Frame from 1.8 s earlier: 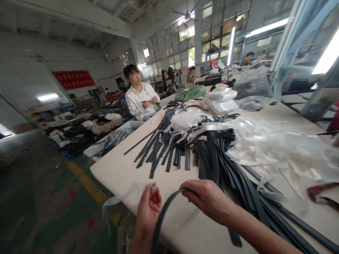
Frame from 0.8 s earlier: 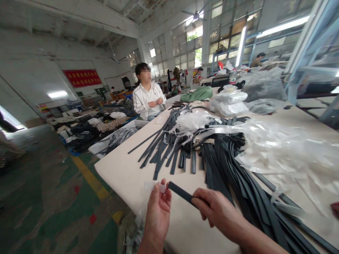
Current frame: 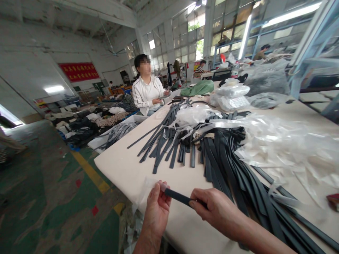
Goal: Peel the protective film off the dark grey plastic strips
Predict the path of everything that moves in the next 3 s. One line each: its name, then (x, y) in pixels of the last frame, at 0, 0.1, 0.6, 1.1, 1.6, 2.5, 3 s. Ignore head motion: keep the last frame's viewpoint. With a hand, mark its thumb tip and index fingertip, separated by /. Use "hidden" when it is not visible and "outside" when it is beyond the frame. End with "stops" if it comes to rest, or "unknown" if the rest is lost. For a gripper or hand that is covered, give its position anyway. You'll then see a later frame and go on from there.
dark grey plastic strip: (184, 200) (184, 199) (187, 207) (183, 207) (178, 211) (164, 209) (187, 207)
translucent plastic film sleeve: (143, 194) (143, 194) (144, 201) (126, 208) (121, 200) (116, 197) (131, 202)
left hand: (159, 186)/(158, 183) (159, 185)/(158, 184) (163, 194)/(163, 193) (159, 203)/(160, 200) (164, 210)/(166, 207) (170, 207)/(172, 206) (165, 201)/(167, 200)
right hand: (192, 201)/(197, 211) (192, 201)/(197, 211) (198, 213)/(186, 199) (194, 210)/(182, 195) (191, 211)/(178, 195) (193, 211)/(181, 197) unknown

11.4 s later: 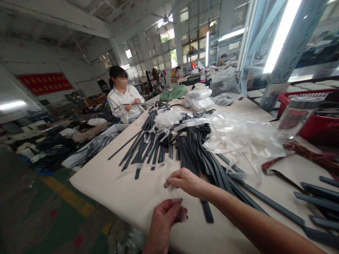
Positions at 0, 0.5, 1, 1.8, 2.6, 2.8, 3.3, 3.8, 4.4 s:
translucent plastic film sleeve: (174, 193) (164, 191) (48, 199) (110, 201) (110, 204) (110, 206) (106, 197) (106, 191) (97, 194)
dark grey plastic strip: hidden hidden (188, 163) (164, 185) (165, 184) (164, 186) (160, 195) (153, 201) (162, 193)
left hand: (181, 202)/(183, 201) (170, 197)/(170, 204) (75, 188)/(76, 188) (134, 187)/(133, 185) (138, 188)/(138, 185) (142, 190)/(141, 187) (147, 194)/(149, 191) (149, 197)/(151, 196) (147, 195)/(149, 194)
right hand: (169, 181)/(166, 187) (173, 178)/(171, 180) (190, 165)/(187, 168) (169, 183)/(173, 189) (171, 182)/(178, 189) (167, 185)/(174, 193) (167, 191)/(158, 184) (168, 196)/(156, 187) (171, 192)/(160, 183)

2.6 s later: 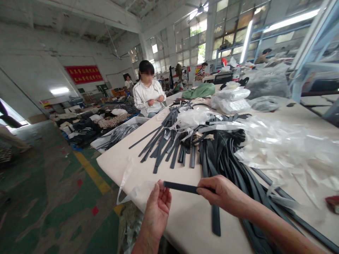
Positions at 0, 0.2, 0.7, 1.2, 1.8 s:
translucent plastic film sleeve: (132, 193) (132, 195) (130, 186) (130, 180) (122, 181)
dark grey plastic strip: (190, 189) (189, 191) (184, 199) (176, 204) (186, 198)
left hand: (159, 185)/(159, 182) (162, 187)/(162, 184) (169, 194)/(171, 191) (172, 199)/(173, 197) (169, 195)/(170, 194)
right hand: (199, 189)/(207, 199) (194, 191)/(201, 202) (193, 197)/(183, 187) (193, 203)/(180, 190) (198, 201)/(185, 186)

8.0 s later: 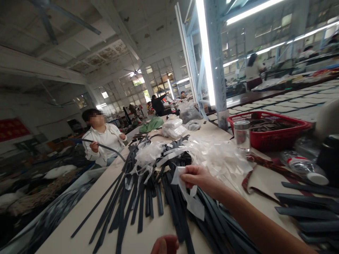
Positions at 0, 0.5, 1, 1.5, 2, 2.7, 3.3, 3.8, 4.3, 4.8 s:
translucent plastic film sleeve: (190, 198) (180, 212) (181, 202) (181, 203) (157, 216) (155, 241) (171, 228) (171, 229) (134, 243) outside
right hand: (181, 176)/(182, 181) (177, 194)/(180, 201) (183, 175)/(186, 182) (189, 161)/(187, 163) (174, 216)/(170, 229) (162, 207)/(164, 243) (162, 215)/(167, 225) (164, 219)/(171, 230) (174, 203)/(167, 205) (170, 210)/(164, 214)

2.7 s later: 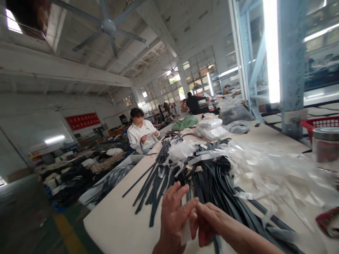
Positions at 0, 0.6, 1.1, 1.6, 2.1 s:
translucent plastic film sleeve: (186, 224) (202, 224) (201, 225) (167, 221) (142, 217)
left hand: (190, 211)/(195, 201) (187, 221)/(194, 220) (196, 235)/(196, 240) unknown
right hand: (194, 200)/(193, 231) (193, 209)/(197, 219) (194, 213)/(201, 226) (206, 205)/(198, 204) (201, 210)/(194, 211)

